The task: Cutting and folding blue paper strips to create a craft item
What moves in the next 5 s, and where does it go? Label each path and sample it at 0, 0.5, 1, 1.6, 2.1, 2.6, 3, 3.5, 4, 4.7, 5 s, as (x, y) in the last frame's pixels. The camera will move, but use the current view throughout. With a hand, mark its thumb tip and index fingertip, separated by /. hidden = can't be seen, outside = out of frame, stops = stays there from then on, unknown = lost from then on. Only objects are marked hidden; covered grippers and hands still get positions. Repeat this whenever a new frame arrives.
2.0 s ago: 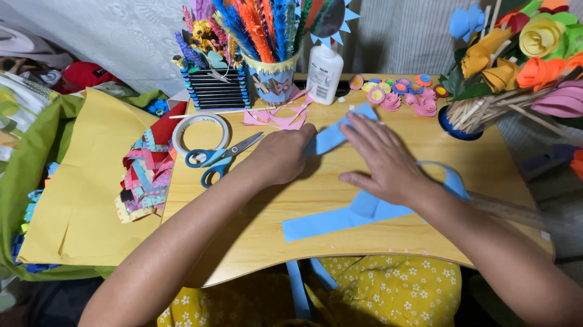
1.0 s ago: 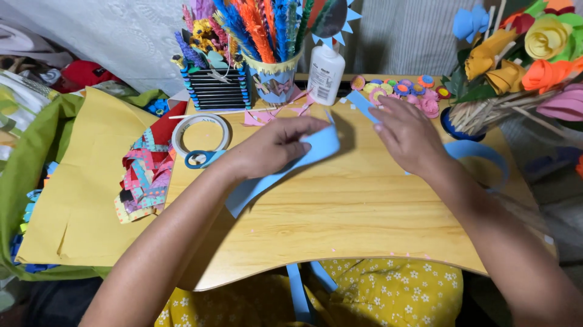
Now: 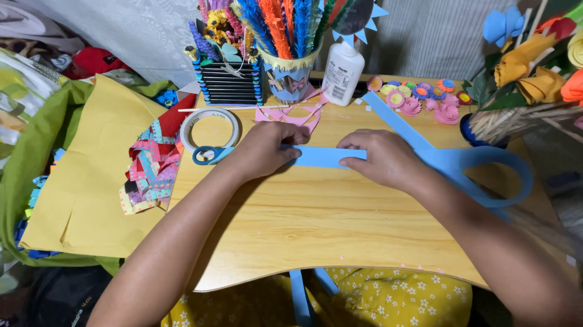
left hand: (302, 156)/(305, 144) (288, 150)/(292, 142) (283, 147)/(285, 144) (278, 150)/(284, 149) (276, 152)/(284, 152) (278, 152)/(284, 154) (279, 147)/(287, 154) (277, 152)/(284, 155) (277, 154)/(283, 156) (281, 151)/(283, 158) (282, 151)/(286, 158)

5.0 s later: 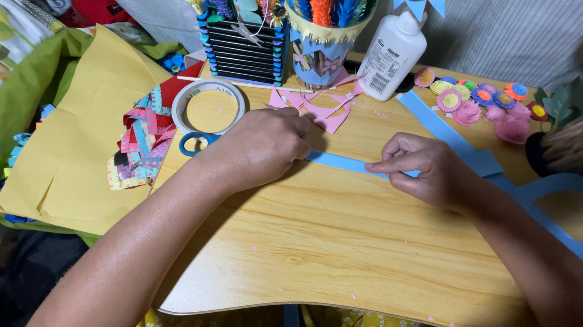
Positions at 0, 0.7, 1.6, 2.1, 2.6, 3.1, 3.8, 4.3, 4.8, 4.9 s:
long blue paper strip: (343, 163) (344, 163) (352, 160) (355, 156) (359, 159) (359, 159) (354, 152) (362, 158) stops
left hand: (299, 149)/(303, 159) (285, 154)/(300, 156) (325, 143)/(326, 133) (357, 213)/(335, 139) (352, 213)/(332, 140) (351, 213)/(333, 139) (359, 207)/(341, 131) (358, 219)/(348, 148) (352, 216)/(352, 146) (352, 216)/(351, 145)
right hand: (387, 169)/(368, 167) (388, 170)/(366, 168) (386, 168)/(369, 167) (383, 167)/(368, 163) (391, 173)/(379, 171) (390, 173)/(380, 172) (379, 170)/(369, 165) (387, 175)/(375, 160) (402, 181)/(371, 161) (402, 182)/(371, 161)

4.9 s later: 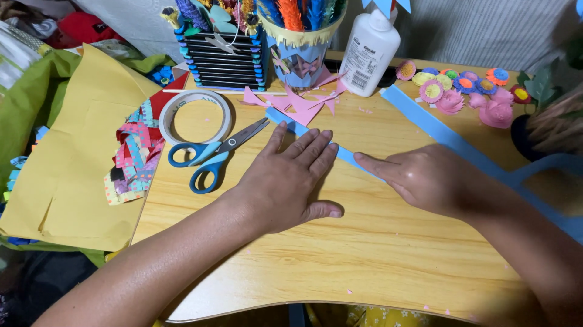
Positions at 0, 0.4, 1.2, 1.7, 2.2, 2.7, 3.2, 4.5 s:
long blue paper strip: (344, 154) (345, 154) (349, 155) (351, 156) (351, 155) (350, 155) (348, 153) (358, 163)
left hand: (342, 214)/(336, 144) (341, 213)/(336, 144) (343, 214)/(338, 145) (343, 214)/(339, 145) (344, 212)/(338, 146) (342, 211)/(336, 146) (346, 209)/(333, 150) (356, 220)/(349, 155)
right hand: (390, 176)/(358, 158) (392, 177)/(358, 160) (386, 178)/(374, 153) (391, 168)/(374, 151) (397, 173)/(371, 159) (398, 174)/(370, 163) (396, 174)/(381, 163) (395, 178)/(398, 181)

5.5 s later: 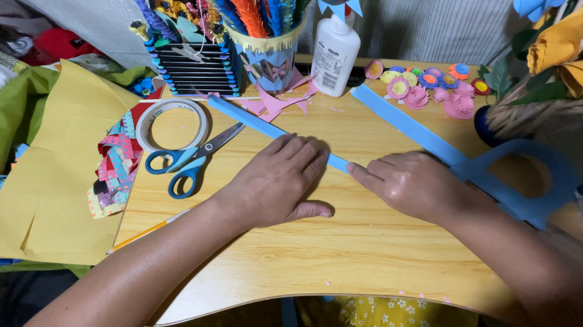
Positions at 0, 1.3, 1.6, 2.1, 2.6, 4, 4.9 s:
long blue paper strip: (332, 161) (285, 138) (285, 139) (282, 134) (285, 139) stops
left hand: (333, 216)/(325, 154) (336, 220)/(330, 159) (336, 220)/(330, 159) (339, 224)/(335, 157) (340, 228)/(339, 164) stops
right hand: (369, 173)/(355, 167) (377, 177)/(365, 172) (378, 179)/(361, 171) (376, 179)/(358, 171) (370, 177)/(356, 171) (377, 185)/(365, 181) (399, 183)/(373, 186)

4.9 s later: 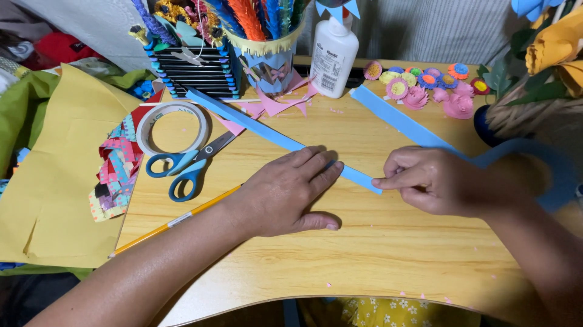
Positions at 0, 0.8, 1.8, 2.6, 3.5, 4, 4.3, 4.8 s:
long blue paper strip: (287, 143) (277, 133) (304, 159) (299, 135) (447, 168) (452, 170) (418, 158) (430, 153)
left hand: (339, 227)/(338, 164) (331, 174)/(332, 143) (296, 162)/(293, 154) (289, 131)/(287, 135) (277, 120)/(277, 118) (281, 122)/(281, 119) (271, 128)/(261, 122) (182, 149)/(186, 146)
right hand: (398, 183)/(372, 186) (373, 180)/(367, 170) (320, 170)/(321, 162) (329, 182)/(321, 164) (324, 134)/(321, 111) (302, 132)/(307, 106) (281, 132)/(284, 115) (290, 129)/(290, 116)

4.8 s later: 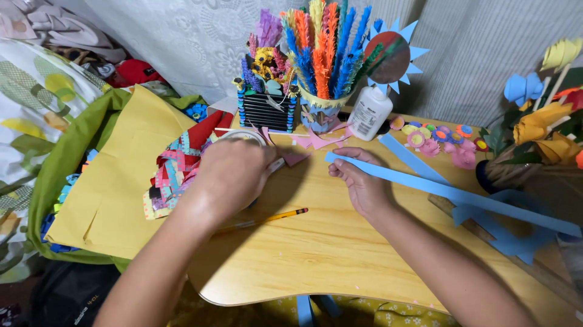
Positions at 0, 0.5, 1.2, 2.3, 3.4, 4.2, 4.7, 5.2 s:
long blue paper strip: (446, 192) (449, 191) (468, 201) (476, 187) (474, 185) (474, 188) (475, 190) (475, 193)
blue-handled scissors: (271, 167) (262, 177) (331, 162) (343, 170) stops
left hand: (264, 167)/(266, 165) (242, 186)/(251, 175) (321, 190)/(326, 160) (337, 199)/(341, 177) stops
right hand: (336, 161)/(336, 151) (334, 162)/(335, 152) (348, 152)/(350, 144) (362, 149)/(368, 139) stops

